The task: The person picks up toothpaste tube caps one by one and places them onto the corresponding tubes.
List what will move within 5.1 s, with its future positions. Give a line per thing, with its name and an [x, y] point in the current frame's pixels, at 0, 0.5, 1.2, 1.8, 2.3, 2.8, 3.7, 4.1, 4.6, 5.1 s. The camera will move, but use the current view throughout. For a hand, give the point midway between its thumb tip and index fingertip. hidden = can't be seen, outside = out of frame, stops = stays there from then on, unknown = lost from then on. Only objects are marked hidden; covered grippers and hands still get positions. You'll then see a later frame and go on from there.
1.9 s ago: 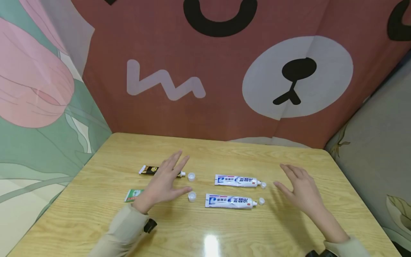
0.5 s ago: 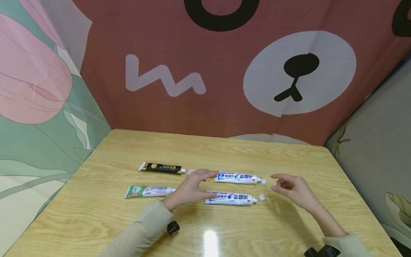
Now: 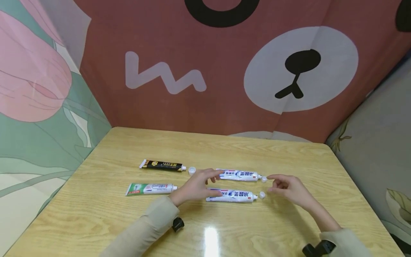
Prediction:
white and blue toothpaste tube: [231, 196] [231, 196] [231, 196] [231, 196] [231, 196] [232, 196] [233, 191] [233, 188] stops
small white toothpaste cap: [262, 195] [262, 195] [262, 195] [262, 195] [262, 195] [262, 196] [266, 195] [266, 192] [266, 187] [266, 184]
left hand: [226, 184] [229, 184] [230, 187] [230, 192] [225, 200] [226, 201] [228, 194] [229, 191] stops
right hand: [269, 185] [265, 190] [264, 195] [262, 196] [261, 197] [261, 197] [264, 197] [265, 194] [264, 189] [266, 188]

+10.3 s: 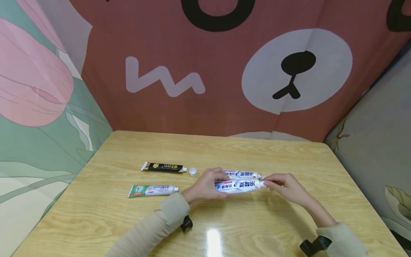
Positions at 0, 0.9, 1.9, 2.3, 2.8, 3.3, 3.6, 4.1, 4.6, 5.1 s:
white and blue toothpaste tube: [236, 186] [236, 186] [237, 188] [237, 187] [236, 187] [237, 187] [237, 188] [240, 189] [242, 194] [242, 197]
small white toothpaste cap: [265, 183] [264, 182] [264, 184] [265, 183] [264, 185] [264, 185] [263, 187] [267, 187] [268, 192] [268, 197]
right hand: [266, 183] [266, 183] [267, 186] [266, 186] [266, 186] [266, 187] [265, 188] [269, 187] [271, 192] [270, 194]

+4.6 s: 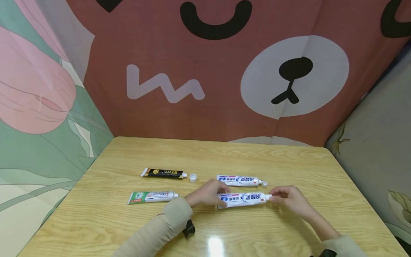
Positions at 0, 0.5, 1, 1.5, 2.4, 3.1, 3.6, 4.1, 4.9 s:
left hand: [231, 201] [233, 193] [240, 180] [243, 176] [245, 182] [244, 181] [244, 180] [245, 179] [247, 179]
right hand: [272, 197] [271, 199] [273, 186] [272, 180] [265, 184] [265, 185] [266, 184] [269, 177] [270, 176]

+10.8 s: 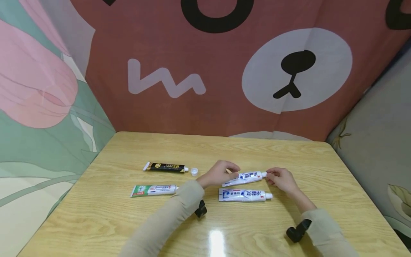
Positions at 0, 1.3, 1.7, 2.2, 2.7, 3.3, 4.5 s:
left hand: [242, 173] [222, 188] [211, 191] [200, 194] [184, 190] [166, 186] [151, 185]
right hand: [269, 174] [259, 185] [254, 191] [241, 193] [230, 197] [217, 197] [203, 191]

